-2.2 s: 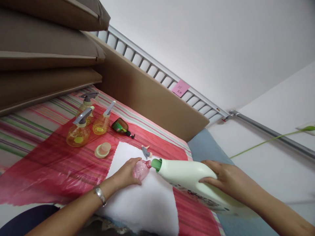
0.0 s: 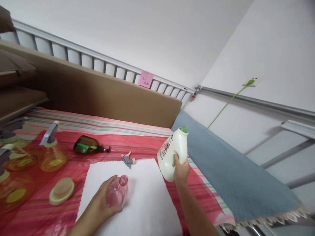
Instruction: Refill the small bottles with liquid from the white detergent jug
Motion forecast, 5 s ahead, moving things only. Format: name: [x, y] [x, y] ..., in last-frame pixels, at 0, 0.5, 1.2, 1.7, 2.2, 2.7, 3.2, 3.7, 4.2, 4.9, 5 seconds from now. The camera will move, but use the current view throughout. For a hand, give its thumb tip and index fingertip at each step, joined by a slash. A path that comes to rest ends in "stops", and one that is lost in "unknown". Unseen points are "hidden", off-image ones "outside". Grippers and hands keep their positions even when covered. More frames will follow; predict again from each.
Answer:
white detergent jug with green spout: [173, 155] [169, 158] [138, 180] stops
gray and pink trigger spray head: [127, 161] [127, 161] [127, 161] [138, 146] [162, 149] [133, 168] [131, 169] [126, 165] [131, 170] [134, 172] [133, 173]
left hand: [120, 203]/[116, 177] [119, 205]/[116, 177] [117, 209]/[116, 176] [117, 210]/[117, 176] [119, 210]/[117, 176] [120, 212]/[117, 176] [119, 212]/[117, 177] [120, 213]/[117, 177] [121, 213]/[117, 177] [121, 192]/[122, 181] [121, 189]/[122, 181]
right hand: [175, 154]/[177, 158] [167, 160]/[170, 162] [135, 170]/[135, 162] [137, 152]/[138, 149] [149, 166]/[149, 158] [122, 182]/[125, 173] [118, 184]/[124, 177] [121, 182]/[123, 170] [118, 184]/[123, 175] [117, 185]/[125, 176] [117, 186]/[125, 175]

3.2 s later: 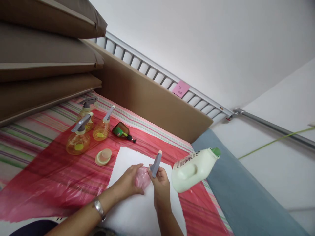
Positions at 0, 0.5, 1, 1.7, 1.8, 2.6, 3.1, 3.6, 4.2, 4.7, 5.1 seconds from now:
gray and pink trigger spray head: [156, 164] [152, 159] [156, 164] [157, 167] [156, 167] [155, 167] [150, 166] [156, 172] [156, 174] [152, 165] [154, 162]
left hand: [141, 193]/[143, 165] [142, 194]/[143, 164] [142, 194]/[143, 165] [150, 177]/[152, 169] [150, 175]/[152, 169] [150, 173]/[151, 167] [150, 174]/[151, 170] [150, 175]/[150, 167] [147, 181]/[147, 164] unknown
right hand: [150, 169]/[153, 166] [153, 169]/[152, 161] [150, 170]/[151, 165] [147, 171]/[152, 166] [147, 171]/[152, 166] [151, 180]/[150, 173] [156, 171]/[150, 168] [150, 158]/[148, 153] [152, 172]/[147, 168] [151, 171]/[153, 168] [150, 167]/[149, 166]

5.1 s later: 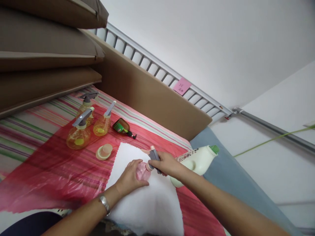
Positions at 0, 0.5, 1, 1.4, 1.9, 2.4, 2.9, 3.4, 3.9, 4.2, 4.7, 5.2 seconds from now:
clear pink bottle: [143, 171] [144, 170] [149, 168] [152, 167] [150, 165] [148, 163] [150, 171] [148, 167] stops
gray and pink trigger spray head: [154, 157] [155, 161] [164, 158] [177, 152] [176, 152] [179, 151] [194, 154] [186, 160] [180, 154] [179, 154] [172, 148] [176, 150]
left hand: [147, 183]/[143, 161] [147, 183]/[145, 161] [155, 179]/[151, 157] [147, 163]/[147, 154] [142, 157]/[143, 153] [139, 156]/[143, 151] [137, 156]/[149, 159] [137, 155]/[147, 156] [139, 156]/[145, 155] stops
right hand: [151, 162]/[150, 161] [155, 172]/[152, 160] [156, 161]/[155, 154] [171, 154]/[172, 144] [169, 152]/[170, 148] [168, 153]/[168, 147] [181, 160]/[175, 144] [172, 157]/[174, 147] [167, 154]/[170, 148] [165, 152]/[169, 149] [168, 151]/[171, 142] [173, 154]/[173, 143]

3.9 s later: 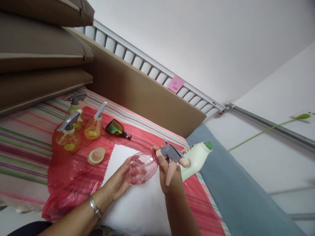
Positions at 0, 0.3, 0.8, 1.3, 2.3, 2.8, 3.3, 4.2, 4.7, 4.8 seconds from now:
clear pink bottle: [141, 168] [143, 167] [140, 166] [141, 167] [142, 168] [143, 175] [144, 172] stops
gray and pink trigger spray head: [172, 154] [171, 154] [165, 148] [168, 150] [166, 150] [154, 160] [155, 162] [158, 164] stops
left hand: [130, 158]/[138, 157] [131, 159]/[137, 155] [129, 157]/[136, 155] [130, 158]/[136, 156] [136, 167]/[136, 158] [147, 185]/[146, 161] [147, 172]/[151, 162] [151, 174]/[151, 163] stops
right hand: [159, 154]/[162, 148] [157, 153]/[161, 149] [160, 152]/[164, 142] [165, 154]/[165, 143] [157, 154]/[159, 152] [145, 167]/[149, 164] [147, 167]/[150, 162] [149, 168]/[152, 163] [151, 169]/[152, 162] [152, 169]/[152, 162]

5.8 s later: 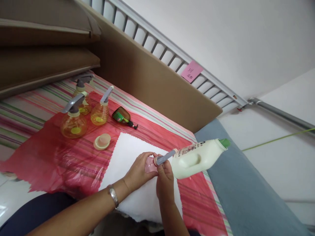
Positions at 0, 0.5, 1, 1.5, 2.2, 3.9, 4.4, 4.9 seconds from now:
left hand: [158, 172]/[156, 155] [157, 171]/[159, 156] [157, 170]/[159, 155] [156, 169]/[157, 155] [154, 169]/[156, 157] [152, 168]/[153, 152] [154, 171]/[152, 151] [153, 171]/[152, 151]

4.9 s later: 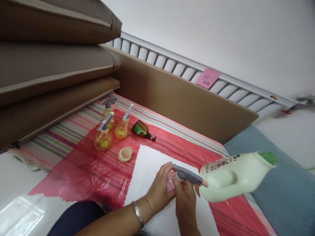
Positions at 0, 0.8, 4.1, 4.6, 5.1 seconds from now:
clear pink bottle: [171, 182] [173, 183] [128, 109] [123, 115] [123, 114]
gray and pink trigger spray head: hidden [191, 175] [141, 101] [133, 107] [132, 105]
left hand: [178, 188]/[174, 165] [179, 191]/[175, 164] [145, 167]/[150, 153] [144, 171]/[149, 155] [131, 154]/[137, 150]

